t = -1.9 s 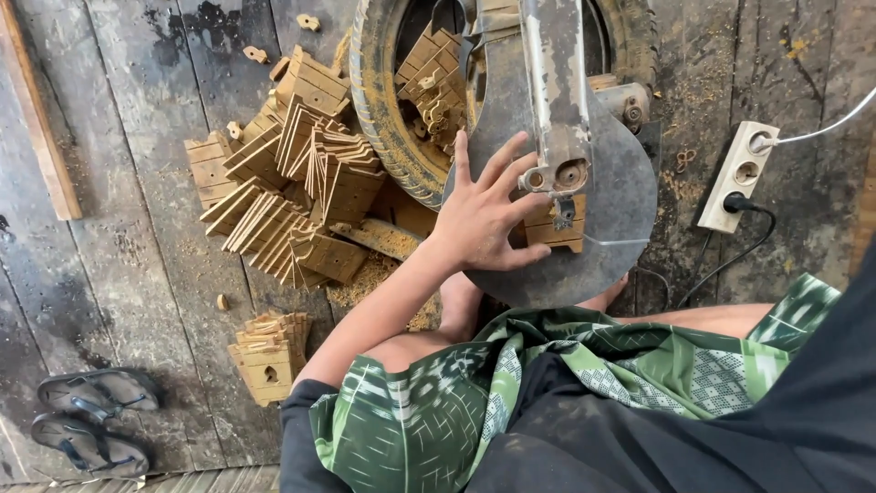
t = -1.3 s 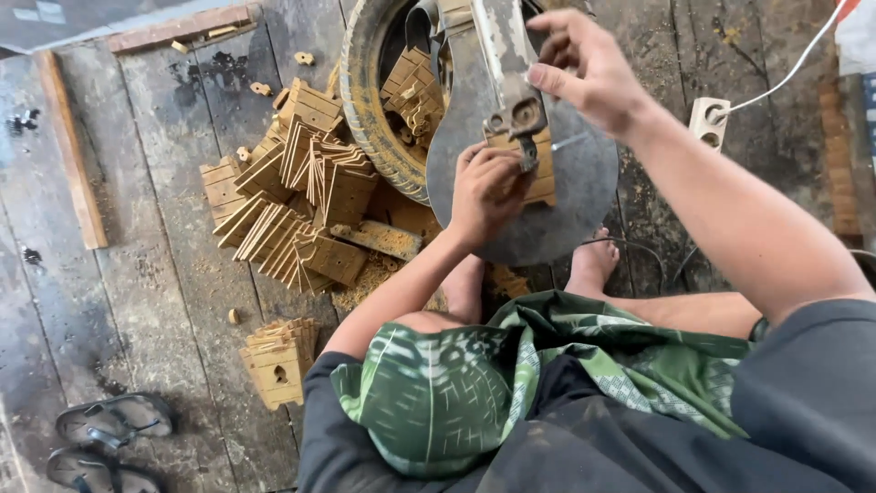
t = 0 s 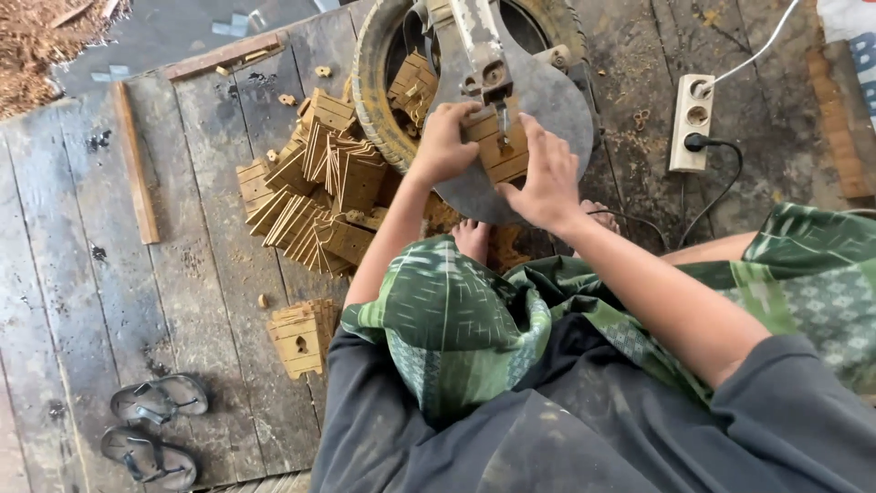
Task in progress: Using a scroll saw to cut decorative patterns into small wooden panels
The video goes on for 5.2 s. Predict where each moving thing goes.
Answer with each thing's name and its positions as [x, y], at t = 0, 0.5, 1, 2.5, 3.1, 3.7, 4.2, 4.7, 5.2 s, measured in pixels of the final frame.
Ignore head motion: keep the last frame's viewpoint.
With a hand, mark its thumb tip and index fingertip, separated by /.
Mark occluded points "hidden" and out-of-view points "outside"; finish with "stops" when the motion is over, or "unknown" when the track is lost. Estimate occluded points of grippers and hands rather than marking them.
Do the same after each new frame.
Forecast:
light wooden panel with cut-out: [498, 142] [485, 161] [473, 133] [220, 369] [285, 338] [289, 343] stops
thin scroll saw blade: hidden [461, 183] [441, 148] hidden hidden hidden hidden hidden hidden
left hand: [469, 144]/[479, 103] [463, 155]/[455, 145] [445, 132]/[444, 118] [252, 363]/[167, 393] [296, 334]/[236, 353] [293, 352]/[252, 331] [510, 350]/[503, 331] [527, 397]/[529, 354] [308, 181]/[304, 162]
right hand: [501, 176]/[519, 111] [516, 164]/[514, 133] [507, 133]/[503, 133] [613, 174]/[607, 164] [428, 309]/[425, 286] [267, 278]/[262, 275] [505, 357]/[496, 343] [549, 354]/[550, 345] [555, 298]/[536, 276]

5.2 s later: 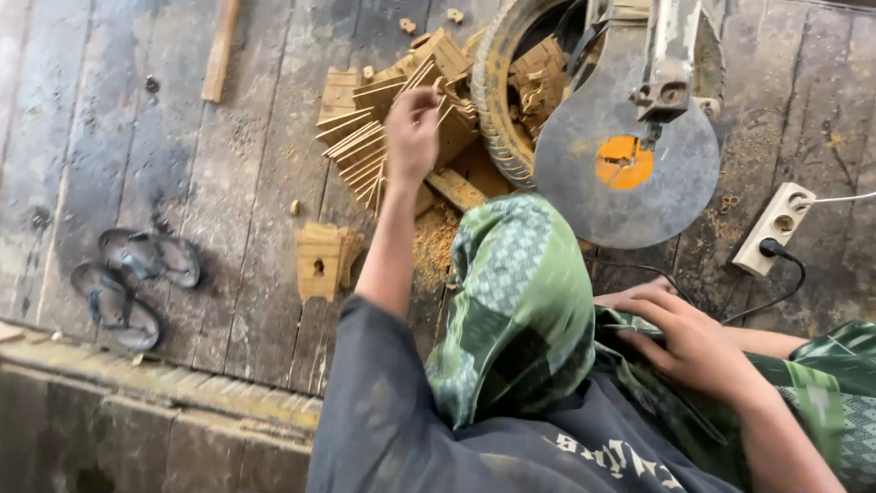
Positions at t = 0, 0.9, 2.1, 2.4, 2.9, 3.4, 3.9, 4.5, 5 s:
dark brown wooden panel stack: hidden [542, 58] [539, 48] [833, 85] [714, 158] [694, 188] [756, 168] [740, 174] [770, 176]
thin scroll saw blade: hidden hidden hidden hidden [674, 158] [676, 163] [698, 177] [717, 175] [721, 172]
left hand: [432, 116]/[439, 96] [544, 103]/[527, 81] [576, 80]/[569, 42] [767, 172]/[783, 137] [649, 151]/[630, 80] [648, 179]/[654, 162] [659, 174]/[670, 164] [690, 170]/[696, 172] [701, 165]/[696, 178]
right hand: [621, 336]/[609, 308] [625, 301]/[624, 279] [695, 239]/[753, 188] [729, 147]/outside [704, 197]/[709, 167] [664, 224]/[709, 181] [758, 195]/[768, 176] [738, 217]/[758, 180] [769, 226]/[789, 174]

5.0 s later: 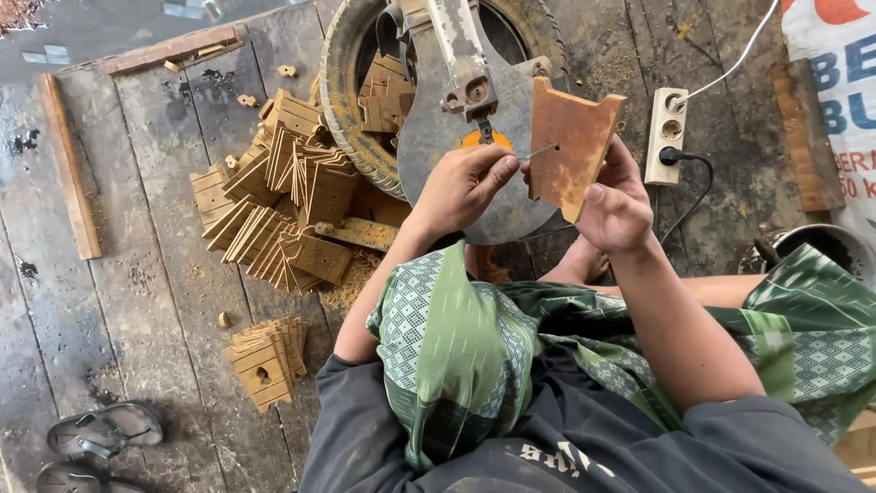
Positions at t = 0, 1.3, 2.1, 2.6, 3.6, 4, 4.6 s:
dark brown wooden panel stack: [571, 147] [486, 182] [494, 185] [494, 170] [492, 164] stops
thin scroll saw blade: [539, 152] [495, 201] [495, 207] [489, 194] [484, 151] hidden hidden
left hand: [517, 154]/[526, 162] [480, 193]/[449, 177] [492, 209]/[484, 171] [501, 194]/[470, 158] [484, 164]/[483, 160] [487, 160]/[476, 158] [476, 174]/[475, 167]
right hand: [592, 193]/[586, 138] [507, 221]/[512, 221] [509, 239]/[511, 243] [503, 242]/[511, 245] [458, 132]/[474, 96] [455, 134]/[474, 97] [470, 131]/[481, 104]

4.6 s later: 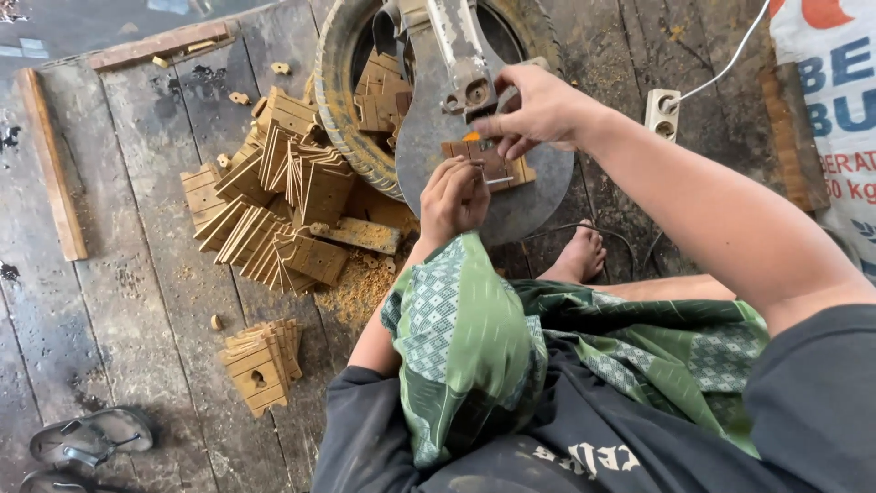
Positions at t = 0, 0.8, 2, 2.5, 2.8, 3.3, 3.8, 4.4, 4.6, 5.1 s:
left hand: [481, 176]/[479, 170] [484, 162]/[484, 151] [485, 158]/[472, 145] [476, 184]/[474, 153] [492, 204]/[478, 136] [489, 210]/[466, 141] [502, 209]/[465, 138] stops
right hand: [477, 134]/[487, 107] [477, 138]/[471, 108] [477, 140]/[473, 90] [587, 175]/[571, 179] [570, 173]/[539, 168] [559, 172]/[560, 186] [561, 173]/[559, 186] [563, 191]/[586, 174] [508, 209]/[516, 173] [503, 204]/[505, 181]

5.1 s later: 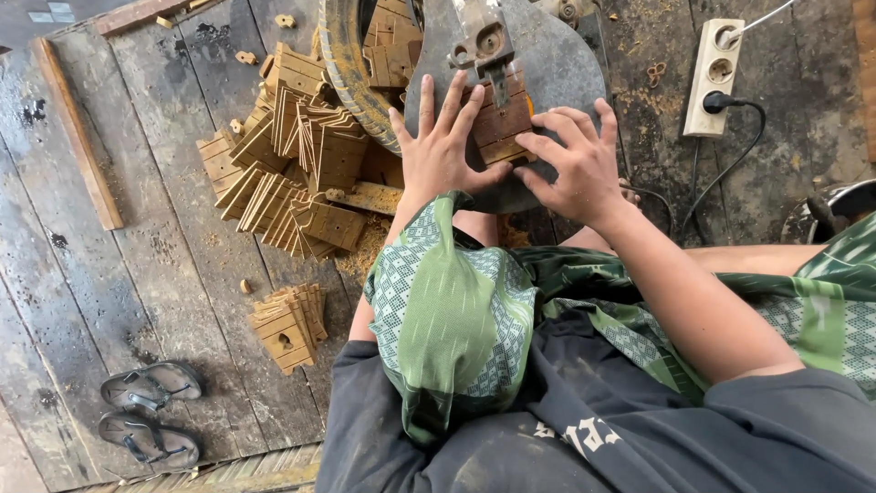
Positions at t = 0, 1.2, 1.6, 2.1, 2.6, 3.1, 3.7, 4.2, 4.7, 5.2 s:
left hand: [512, 168]/[481, 86] [509, 159]/[479, 83] [509, 157]/[477, 81] [508, 153]/[475, 77] stops
right hand: [518, 166]/[521, 140] [519, 150]/[520, 129] [517, 147]/[520, 126] [517, 141]/[518, 122] [515, 137]/[518, 118] [513, 134]/[517, 117] [511, 130]/[516, 115] [510, 128]/[514, 116] [510, 131]/[517, 127] [511, 132]/[519, 129]

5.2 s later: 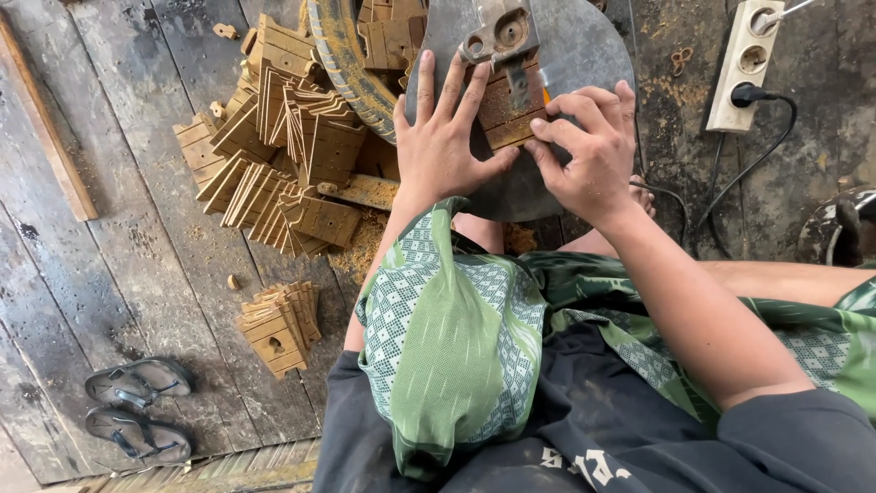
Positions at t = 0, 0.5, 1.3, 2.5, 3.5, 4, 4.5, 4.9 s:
dark brown wooden panel stack: [512, 105] [512, 109] [503, 109] [500, 131] stops
left hand: [519, 149]/[484, 64] [490, 120]/[481, 66] [474, 112]/[473, 87] [474, 159]/[473, 132] [485, 166]/[479, 144] [482, 159]/[476, 137] stops
right hand: [527, 135]/[535, 132] [493, 180]/[538, 125] [513, 159]/[534, 120] [559, 123]/[537, 113] [535, 142]/[536, 111] stops

